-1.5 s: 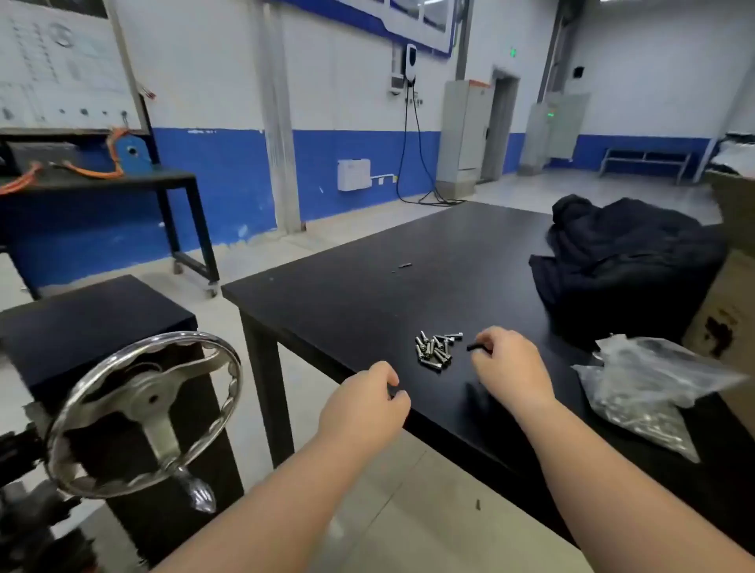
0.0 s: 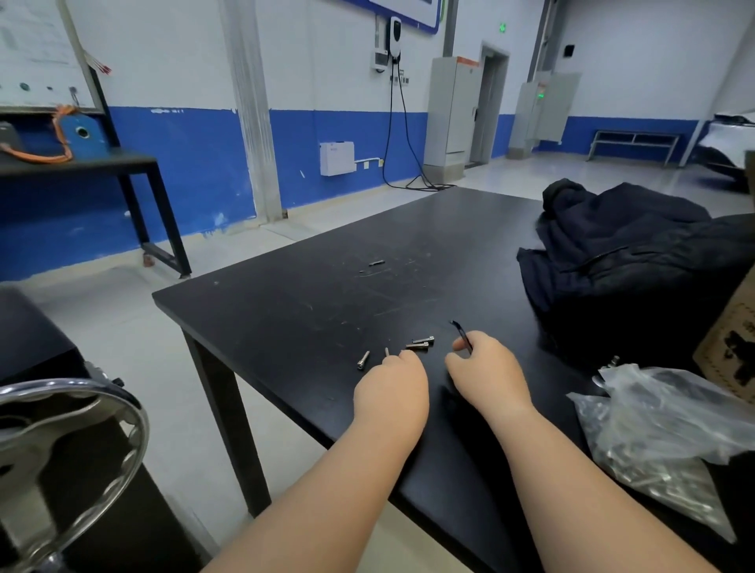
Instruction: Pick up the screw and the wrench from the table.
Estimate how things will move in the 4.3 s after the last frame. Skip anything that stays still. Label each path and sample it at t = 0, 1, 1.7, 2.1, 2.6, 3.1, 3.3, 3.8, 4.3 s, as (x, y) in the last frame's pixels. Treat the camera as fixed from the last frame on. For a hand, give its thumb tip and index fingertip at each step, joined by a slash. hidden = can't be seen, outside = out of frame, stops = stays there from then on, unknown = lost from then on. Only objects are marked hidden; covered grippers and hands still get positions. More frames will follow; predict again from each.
black hex key wrench: (464, 337) (411, 299) (363, 319) (434, 319) (419, 340) (450, 343) (403, 382) (403, 383) outside
bunch of silver screws: (395, 353) (332, 347) (337, 355) hidden hidden hidden (333, 390) (312, 469) hidden
left hand: (394, 381)/(398, 363) (344, 340)/(351, 323) (347, 338)/(349, 336) (347, 322)/(328, 351) (387, 357)/(375, 353) (370, 349)/(371, 364) (346, 388)/(339, 394) (328, 420)/(351, 433) (133, 518)/(116, 526)
right hand: (456, 354)/(454, 346) (407, 305)/(418, 322) (349, 315)/(361, 334) (431, 316)/(446, 337) (422, 340)/(438, 345) (456, 347)/(465, 361) (419, 373)/(424, 376) (408, 373)/(427, 383) outside/(53, 567)

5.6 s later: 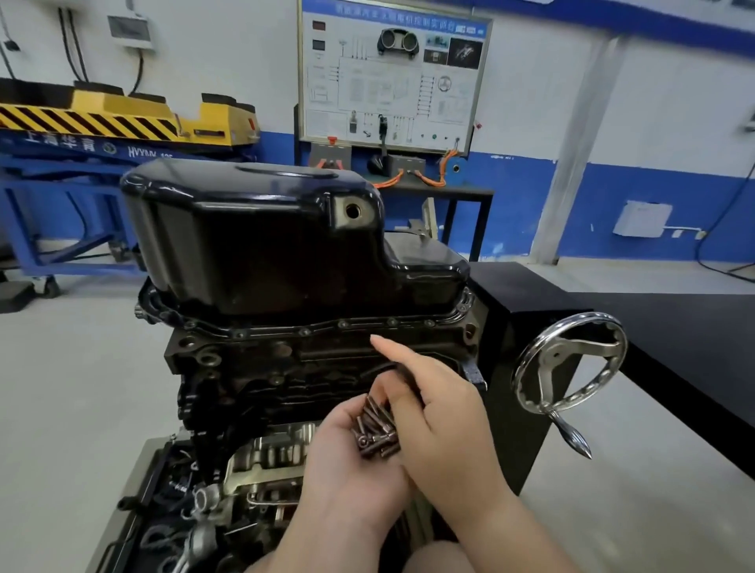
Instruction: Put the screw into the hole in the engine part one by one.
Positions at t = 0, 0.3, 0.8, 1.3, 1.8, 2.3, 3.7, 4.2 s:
black hex key wrench: (398, 370) (461, 325) (472, 322) (452, 303) (448, 304) (450, 306) (448, 314) (445, 319)
bunch of silver screws: (376, 430) (407, 422) (415, 409) (420, 392) (413, 406) (411, 406) (403, 406) (400, 405)
silver socket screw: hidden hidden hidden (459, 310) (433, 318) stops
left hand: (380, 390)/(354, 368) (405, 384)/(424, 370) (414, 377)/(430, 367) (422, 364)/(439, 357) (417, 380)/(433, 374) (415, 380)/(430, 375) (407, 381)/(422, 375) (401, 381)/(417, 372)
right hand: (384, 366)/(365, 332) (448, 337)/(426, 323) (457, 327)/(438, 334) (439, 307)/(445, 309) (429, 301)/(428, 305) (431, 302)/(436, 309) (435, 310)/(430, 303) (436, 318)/(432, 311)

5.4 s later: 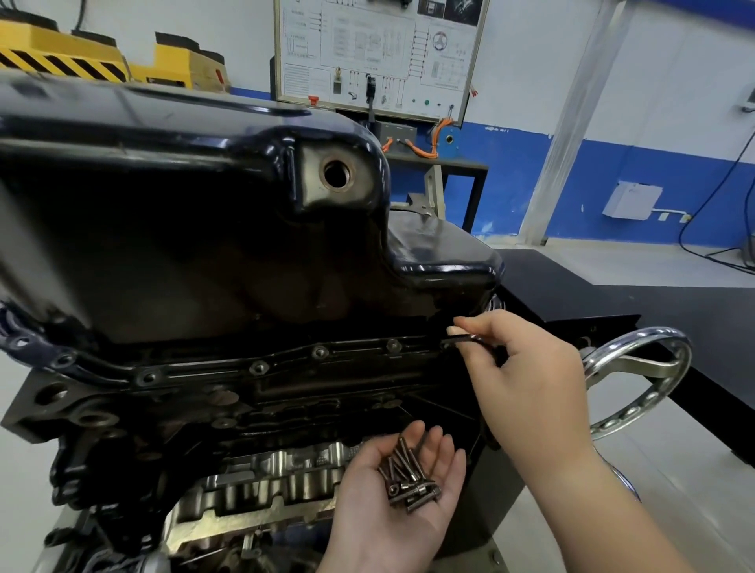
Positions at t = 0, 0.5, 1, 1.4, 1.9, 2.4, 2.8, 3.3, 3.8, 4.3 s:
black hex key wrench: (474, 340) (472, 328) (478, 338) (475, 327) (471, 333) (472, 327) (474, 328) (434, 470) (452, 478) (445, 474)
bunch of silver screws: (407, 476) (400, 477) (403, 480) (408, 481) (409, 480) (411, 478) (409, 472) (396, 465) (413, 471) (404, 475)
right hand: (454, 335)/(449, 322) (439, 322)/(452, 339) (454, 334)/(440, 314) (437, 321)/(463, 334) (449, 330)/(446, 334) (438, 327)/(453, 338) (443, 326)/(449, 332) (410, 477)/(401, 452) (426, 488)/(425, 477) (430, 482)/(425, 477)

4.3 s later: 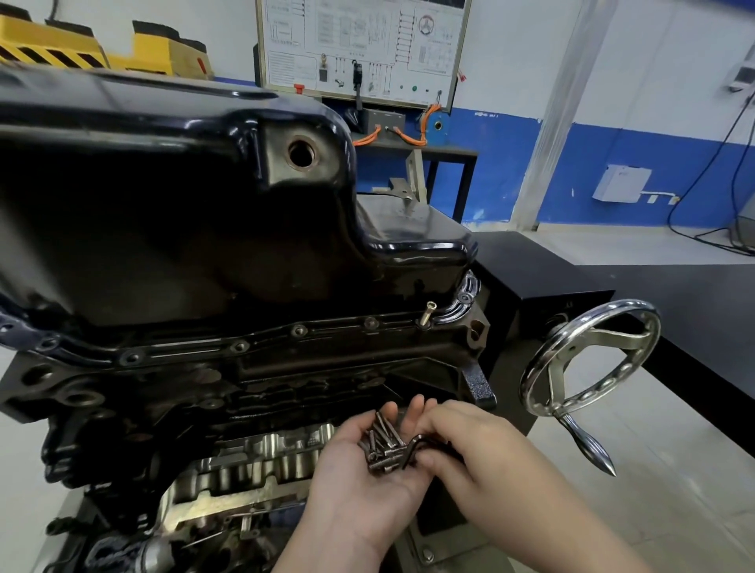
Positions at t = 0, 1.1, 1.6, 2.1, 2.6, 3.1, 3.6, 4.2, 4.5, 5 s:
black hex key wrench: (422, 442) (393, 309) (390, 304) (393, 298) (389, 307) (391, 313) (405, 335) stops
bunch of silver screws: (385, 445) (360, 460) (354, 460) (352, 460) (356, 466) (348, 468) (346, 471) (345, 466) (345, 467) (339, 466)
left hand: (389, 405)/(401, 397) (357, 417)/(370, 421) (354, 417)/(366, 421) (351, 418)/(361, 420) (361, 421)/(371, 421) (349, 422)/(361, 421) (350, 423)/(356, 423) (349, 420)/(354, 429) (351, 419)/(358, 419) (347, 422)/(351, 425)
right hand: (409, 451)/(403, 445) (391, 307)/(379, 288) (371, 301)/(368, 294) (363, 296)/(369, 306) (364, 298)/(364, 304) (367, 308)/(364, 315) (359, 301)/(366, 320) (363, 305)/(366, 326) (370, 304)/(364, 313) (370, 306)/(367, 314)

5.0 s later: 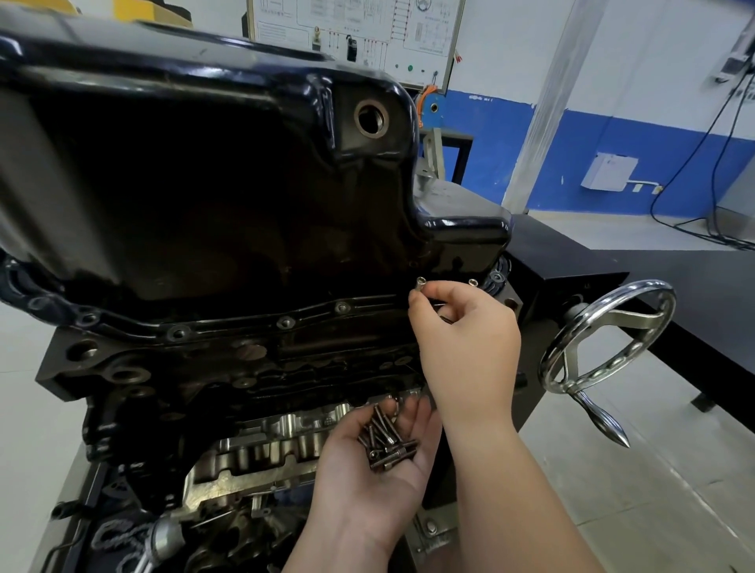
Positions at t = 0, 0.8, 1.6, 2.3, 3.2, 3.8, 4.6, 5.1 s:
black hex key wrench: (446, 314) (446, 308) (442, 306) (438, 447) (429, 434) (388, 308) (380, 316) (380, 321)
bunch of silver screws: (386, 441) (380, 438) (375, 434) (350, 443) (351, 439) (346, 443) (339, 444) (337, 444)
silver socket screw: hidden hidden hidden (362, 445) (364, 444) (342, 301) (341, 302) (346, 288)
left hand: (388, 399)/(398, 401) (379, 395)/(391, 395) (373, 392)/(387, 390) (349, 391)/(359, 395) (352, 390)/(362, 389) (339, 397)/(346, 406) (335, 400)/(337, 410) (337, 401)/(336, 409)
right hand: (412, 284)/(409, 291) (406, 279)/(416, 307) (403, 277)/(416, 299) (369, 443)/(372, 443) (372, 438)/(372, 435) (349, 282)/(351, 277) (348, 288)/(345, 276) (337, 285)/(338, 281)

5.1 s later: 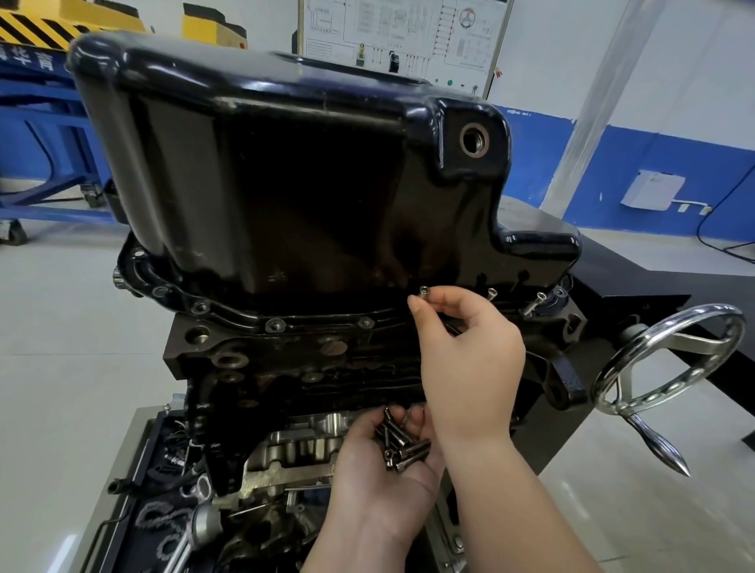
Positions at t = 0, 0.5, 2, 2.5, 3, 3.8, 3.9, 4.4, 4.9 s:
bunch of silver screws: (401, 442) (395, 445) (407, 332) (403, 330) (395, 325) (397, 328) (397, 327) (393, 329) hidden
left hand: (399, 400)/(403, 407) (394, 402)/(398, 416) (432, 307)/(445, 274) (432, 308)/(447, 274) (424, 308)/(444, 279) (428, 308)/(448, 277) (427, 308)/(449, 277) (428, 305)/(445, 267) (389, 342)/(424, 377)
right hand: (413, 290)/(416, 286) (406, 291)/(411, 305) (418, 303)/(409, 307) (413, 300)/(409, 305) (417, 296)/(406, 301) (415, 296)/(414, 302) (418, 296)/(412, 300) (416, 300)/(428, 294) (379, 400)/(364, 395)

